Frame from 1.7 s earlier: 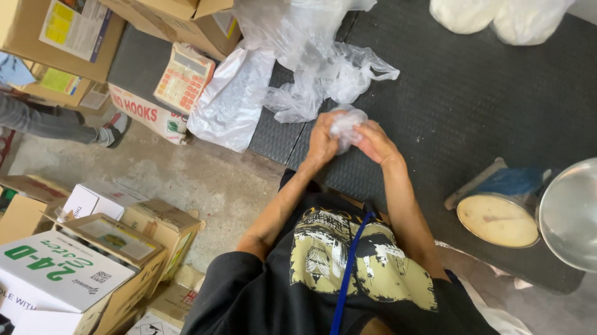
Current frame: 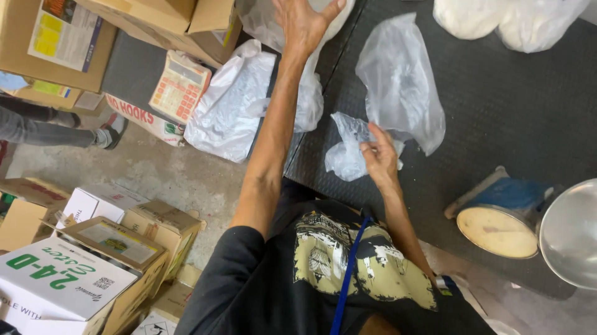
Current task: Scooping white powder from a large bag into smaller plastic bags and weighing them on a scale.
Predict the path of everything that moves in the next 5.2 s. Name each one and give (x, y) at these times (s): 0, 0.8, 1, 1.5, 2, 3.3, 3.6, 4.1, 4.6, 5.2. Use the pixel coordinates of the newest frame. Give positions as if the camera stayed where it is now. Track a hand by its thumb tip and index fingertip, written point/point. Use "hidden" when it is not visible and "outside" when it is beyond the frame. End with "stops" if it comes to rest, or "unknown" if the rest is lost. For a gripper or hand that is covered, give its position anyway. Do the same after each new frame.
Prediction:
small clear plastic bag: (353, 149) (337, 168) (332, 156) (354, 170) (384, 167) (421, 154) (413, 162) (407, 178) (400, 179) (408, 188)
crumpled clear plastic bag: (303, 102) (303, 102) (303, 102) (303, 102) (302, 100) (444, 150) stops
long translucent plastic bag: (401, 82) (401, 111) (411, 115) (388, 155) stops
right hand: (366, 146)/(372, 125) (398, 150)/(410, 127) (385, 152)/(393, 134) (356, 167)/(353, 148) (397, 172)/(395, 151) (417, 182)/(434, 157) (432, 186)/(423, 174) (434, 194)/(426, 183) (435, 208)/(425, 190) (468, 218)/(466, 206)

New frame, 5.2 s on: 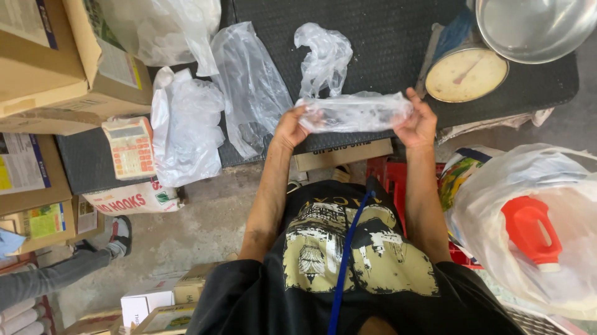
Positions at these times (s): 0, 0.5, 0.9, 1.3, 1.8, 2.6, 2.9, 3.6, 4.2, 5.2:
small clear plastic bag: (354, 113) (348, 119) (349, 115) (347, 115) (347, 115) (351, 109) (346, 109) (348, 106) (343, 109) (338, 90)
left hand: (306, 106)/(316, 104) (312, 102)/(318, 101) (304, 104)/(307, 101) (309, 100)/(313, 95) (304, 113)/(303, 105) (314, 126)/(327, 106) (315, 113)/(321, 97) (319, 105)/(315, 104) (311, 111)/(311, 92) (310, 102)/(303, 80)
right hand: (415, 101)/(409, 92) (395, 103)/(385, 102) (404, 101)/(394, 94) (379, 116)/(378, 111) (399, 104)/(391, 98) (372, 126)/(382, 86) (369, 122)/(367, 101) (370, 108)/(363, 93) (345, 119)/(335, 104) (342, 124)/(339, 113)

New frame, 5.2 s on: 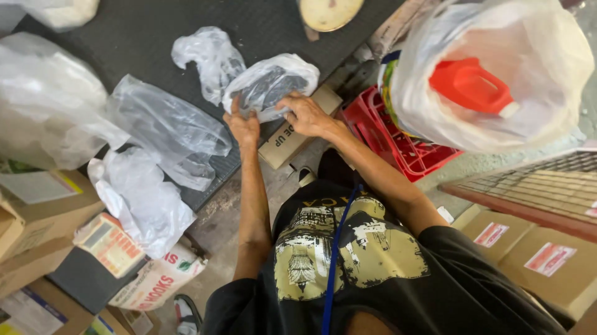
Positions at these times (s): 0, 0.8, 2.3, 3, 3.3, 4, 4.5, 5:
small clear plastic bag: (271, 87) (300, 74) stops
red plastic scoop: (471, 87) (472, 89) (497, 65) (507, 105) (496, 97) (482, 111) (487, 122) (472, 119)
large plastic-lined powder sack: (487, 74) (487, 74) (495, 85) (495, 78) (497, 75) (487, 80) (481, 83) (469, 82)
left hand: (254, 112)/(236, 97) (415, 87)/(399, 65) (440, 94)/(441, 51) (440, 104)/(448, 54) (447, 104)/(455, 53) (451, 135)/(450, 139) (449, 139)/(448, 143) (443, 141)/(446, 143)
right hand: (288, 117)/(279, 109) (487, 94)/(505, 69) (495, 65)/(494, 70) (520, 101)/(522, 94) (508, 94)/(511, 92) (500, 103)/(505, 96) (495, 125)/(507, 118) (480, 130)/(494, 125)

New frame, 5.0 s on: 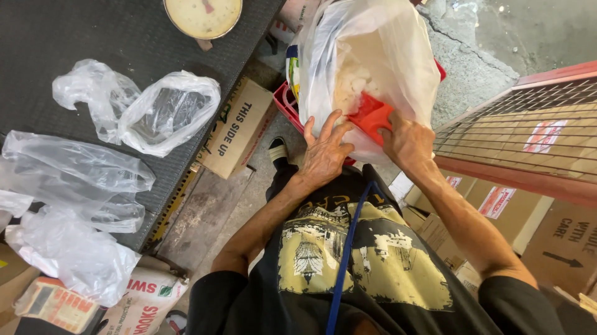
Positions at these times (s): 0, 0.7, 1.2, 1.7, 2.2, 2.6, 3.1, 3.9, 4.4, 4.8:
red plastic scoop: (375, 118) (364, 81) (398, 103) (412, 44) (404, 129) (401, 121) (408, 105) (389, 92) (381, 103) (409, 108)
large plastic-lined powder sack: (368, 76) (377, 79) (378, 75) (381, 64) (382, 91) (395, 94) (405, 84) (408, 91) (405, 88) (417, 95)
left hand: (343, 154)/(347, 156) (344, 165)/(352, 155) (359, 141)/(361, 141) (365, 106)/(374, 101) (357, 174)/(360, 169) (358, 118)/(345, 71) (343, 114)/(329, 70) (351, 117)/(340, 77) (353, 112)/(338, 74) (358, 107)/(342, 70)
right hand: (381, 131)/(394, 121) (370, 91)/(381, 83) (405, 97)/(411, 89) (417, 53)/(427, 50) (414, 138)/(417, 137) (402, 133)/(413, 129) (411, 117)/(423, 110) (386, 100)/(395, 96) (385, 113)/(397, 104) (417, 125)/(431, 119)

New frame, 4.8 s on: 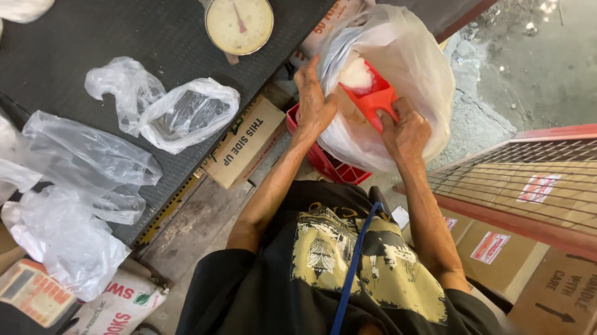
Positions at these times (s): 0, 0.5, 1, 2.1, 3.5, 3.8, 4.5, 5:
small clear plastic bag: (189, 114) (189, 114) (189, 114) (189, 114) (193, 125) (191, 124) (197, 124) (196, 117)
red plastic scoop: (373, 96) (399, 117) (398, 128) (329, 140) (186, 125) (187, 141) (187, 144) (195, 144)
large plastic-lined powder sack: (382, 87) (388, 98) (378, 112) (357, 134) stops
left hand: (328, 94)/(314, 56) (330, 90)/(310, 61) (339, 120)/(325, 91) (275, 133)/(268, 115) (168, 142)/(168, 137) (166, 143)/(165, 137) (172, 143)/(173, 137) (173, 141)/(163, 137)
right hand: (379, 112)/(393, 107) (408, 138)/(425, 138) (410, 146)/(423, 147) (347, 166)/(356, 165) (190, 126)/(190, 127) (195, 144)/(195, 142) (196, 154)/(196, 153) (209, 150)/(209, 145)

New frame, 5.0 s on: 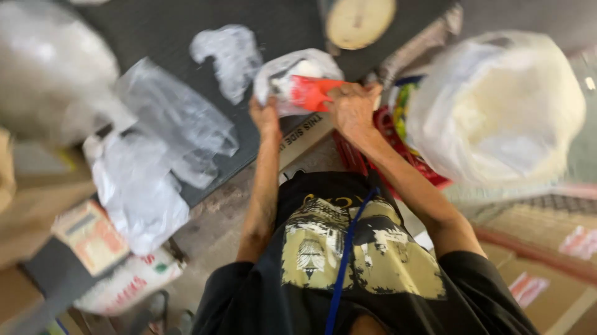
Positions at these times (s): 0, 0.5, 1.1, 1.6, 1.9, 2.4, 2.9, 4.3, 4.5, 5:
red plastic scoop: (319, 93) (510, 111) (513, 105) (510, 108) (490, 96) (483, 102) (485, 98) (451, 91) (388, 89) (315, 81)
large plastic-lined powder sack: (494, 110) (494, 110) (524, 104) (526, 98) (529, 91) (535, 92) (531, 91) (511, 103) stops
left hand: (272, 96)/(261, 92) (343, 84)/(319, 67) (452, 132)/(440, 90) (457, 130)/(440, 89) (457, 128)/(440, 87) (462, 129)/(446, 86) (461, 125)/(441, 86) (373, 110)/(353, 93) (302, 106)/(276, 98) (284, 98)/(276, 90)
right hand: (330, 102)/(333, 97) (530, 132)/(538, 135) (512, 113)/(509, 113) (506, 115)/(506, 114) (493, 104)/(500, 100) (484, 111)/(496, 106) (492, 106)/(502, 100) (472, 115)/(482, 117) (410, 104)/(419, 103) (314, 81)/(318, 79)

